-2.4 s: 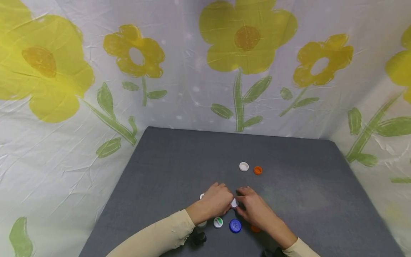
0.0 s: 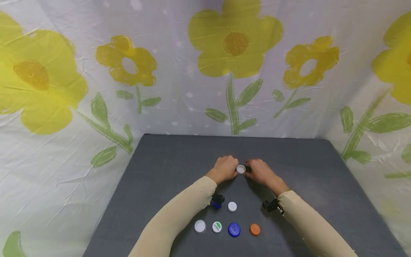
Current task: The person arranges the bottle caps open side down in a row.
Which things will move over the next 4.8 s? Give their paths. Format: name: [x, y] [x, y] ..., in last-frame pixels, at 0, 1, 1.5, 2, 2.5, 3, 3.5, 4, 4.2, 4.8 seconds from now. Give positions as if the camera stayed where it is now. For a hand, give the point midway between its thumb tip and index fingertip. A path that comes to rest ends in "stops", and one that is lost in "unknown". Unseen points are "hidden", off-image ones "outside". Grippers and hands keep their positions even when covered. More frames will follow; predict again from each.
large white bottle cap: [241, 169] [240, 169] [241, 176] [238, 187] [237, 191] [235, 196] [233, 193] [236, 192] [241, 190] [249, 198]
left hand: [232, 170] [230, 170] [233, 176] [230, 186] [229, 190] [229, 196] [227, 197] [229, 195] [232, 190] [240, 197]
right hand: [241, 171] [239, 170] [239, 176] [235, 186] [234, 192] [231, 195] [232, 192] [234, 192] [239, 190] [248, 198]

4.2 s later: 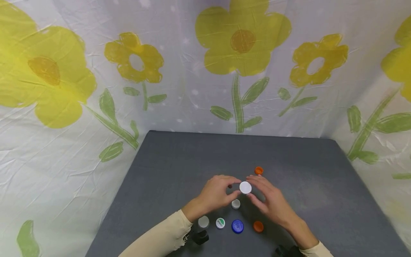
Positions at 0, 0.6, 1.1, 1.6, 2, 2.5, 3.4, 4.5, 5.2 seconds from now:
large white bottle cap: [245, 188] [254, 195] [253, 202] [252, 204] stops
left hand: [237, 187] [244, 195] [241, 201] [241, 204] [241, 203] [244, 182] [250, 169] [250, 171] [245, 173]
right hand: [243, 187] [252, 195] [250, 201] [250, 204] [251, 203] [259, 183] [258, 168] [257, 171] [252, 173]

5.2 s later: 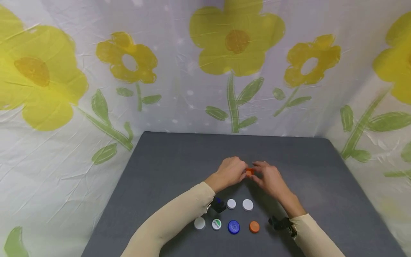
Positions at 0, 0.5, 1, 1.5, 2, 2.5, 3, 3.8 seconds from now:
small orange bottle cap: [250, 172] [246, 174] [236, 180] [229, 187] [230, 188] [226, 185] [226, 186] [224, 179]
left hand: [241, 173] [238, 174] [229, 180] [223, 187] [223, 187] [221, 186] [221, 187] [218, 179]
right hand: [247, 173] [244, 174] [234, 180] [226, 186] [226, 188] [226, 184] [224, 186] [222, 180]

